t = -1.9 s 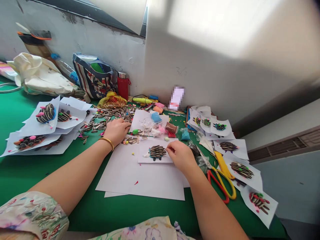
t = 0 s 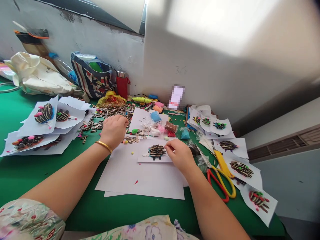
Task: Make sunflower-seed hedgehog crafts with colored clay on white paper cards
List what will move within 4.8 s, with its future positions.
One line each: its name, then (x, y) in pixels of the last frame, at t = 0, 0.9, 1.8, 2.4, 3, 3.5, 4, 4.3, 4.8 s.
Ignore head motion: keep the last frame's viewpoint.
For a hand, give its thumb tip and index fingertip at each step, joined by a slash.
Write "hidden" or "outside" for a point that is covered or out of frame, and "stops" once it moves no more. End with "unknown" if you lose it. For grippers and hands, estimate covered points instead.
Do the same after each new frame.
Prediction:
left hand: (126, 123)/(127, 125) (143, 149)/(153, 144) (142, 150)/(153, 144) (142, 150)/(153, 143) (143, 149)/(152, 141) (140, 140)/(145, 137) (145, 144)/(148, 143) stops
right hand: (167, 147)/(166, 149) (168, 154)/(166, 156) (163, 154)/(163, 157) (169, 149)/(161, 141) (172, 150)/(163, 137) (174, 150)/(165, 139) (175, 146)/(168, 137) (170, 143)/(166, 138) (170, 144)/(170, 140)

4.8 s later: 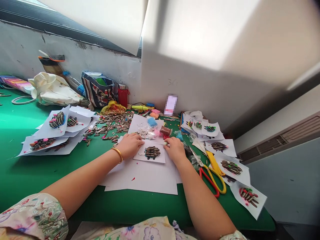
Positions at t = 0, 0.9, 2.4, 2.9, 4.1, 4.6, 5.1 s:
pale green clay lump: hidden (162, 143) (164, 142) hidden (154, 149) stops
left hand: (142, 145)/(144, 147) (146, 146)/(145, 149) (142, 138)/(142, 138) (151, 149)/(148, 152) (151, 150)/(149, 153) (151, 150)/(149, 152) (150, 150)/(151, 151)
right hand: (165, 146)/(165, 142) (162, 146)/(160, 142) (164, 143)/(163, 142) (152, 151)/(149, 150) stops

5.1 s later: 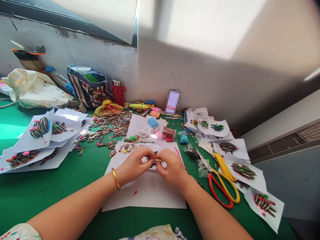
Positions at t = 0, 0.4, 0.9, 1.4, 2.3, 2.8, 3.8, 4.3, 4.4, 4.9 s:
pale green clay lump: (158, 161) (165, 155) hidden hidden (167, 145) stops
small pale clay ball: hidden hidden (152, 153) (153, 154) (156, 158) stops
left hand: (153, 159)/(154, 160) (149, 151)/(153, 149) (153, 155)/(153, 152) (153, 152)/(153, 158) (157, 157)/(156, 162) stops
right hand: (158, 161)/(153, 160) (163, 155)/(162, 152) (172, 149)/(165, 144) (162, 155)/(157, 149) (158, 159)/(156, 158) (157, 159)/(154, 156) (157, 161)/(155, 160) (156, 161)/(155, 160) (157, 161)/(154, 158) (157, 161)/(154, 158)

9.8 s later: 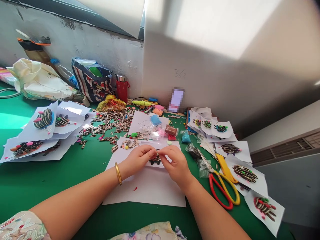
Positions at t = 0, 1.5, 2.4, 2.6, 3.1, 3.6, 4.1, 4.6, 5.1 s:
pale green clay lump: (170, 142) hidden hidden hidden (170, 142) (169, 143) (157, 154) stops
left hand: (156, 151)/(155, 158) (150, 155)/(151, 157) (149, 154)/(150, 157) (149, 154)/(150, 157) (149, 153)/(150, 155) (152, 153)/(152, 155) (155, 153)/(153, 156) stops
right hand: (162, 155)/(157, 154) (156, 157)/(154, 156) (156, 156)/(153, 156) (158, 154)/(156, 153) (173, 149)/(166, 145) (170, 146)/(169, 141) (159, 155)/(157, 154) (156, 158)/(156, 156) (156, 157)/(155, 155)

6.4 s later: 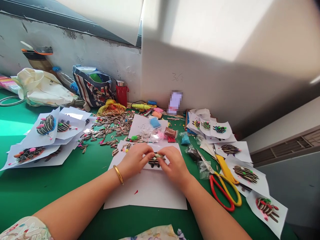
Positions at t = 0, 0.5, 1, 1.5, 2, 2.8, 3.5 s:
bright green clay lump: (134, 138) (133, 138) (148, 145) (160, 157) (160, 159) stops
left hand: (153, 153)/(152, 156) (133, 139)/(133, 137) (149, 147)/(148, 144) (157, 157)/(158, 153) (156, 158)/(157, 158) (154, 160)/(157, 160) (154, 160)/(158, 161)
right hand: (159, 157)/(158, 155) (174, 149)/(171, 146) (162, 155)/(161, 147) (160, 160)/(159, 157) (160, 161)/(158, 162) (160, 161)/(156, 161) (160, 161)/(156, 163)

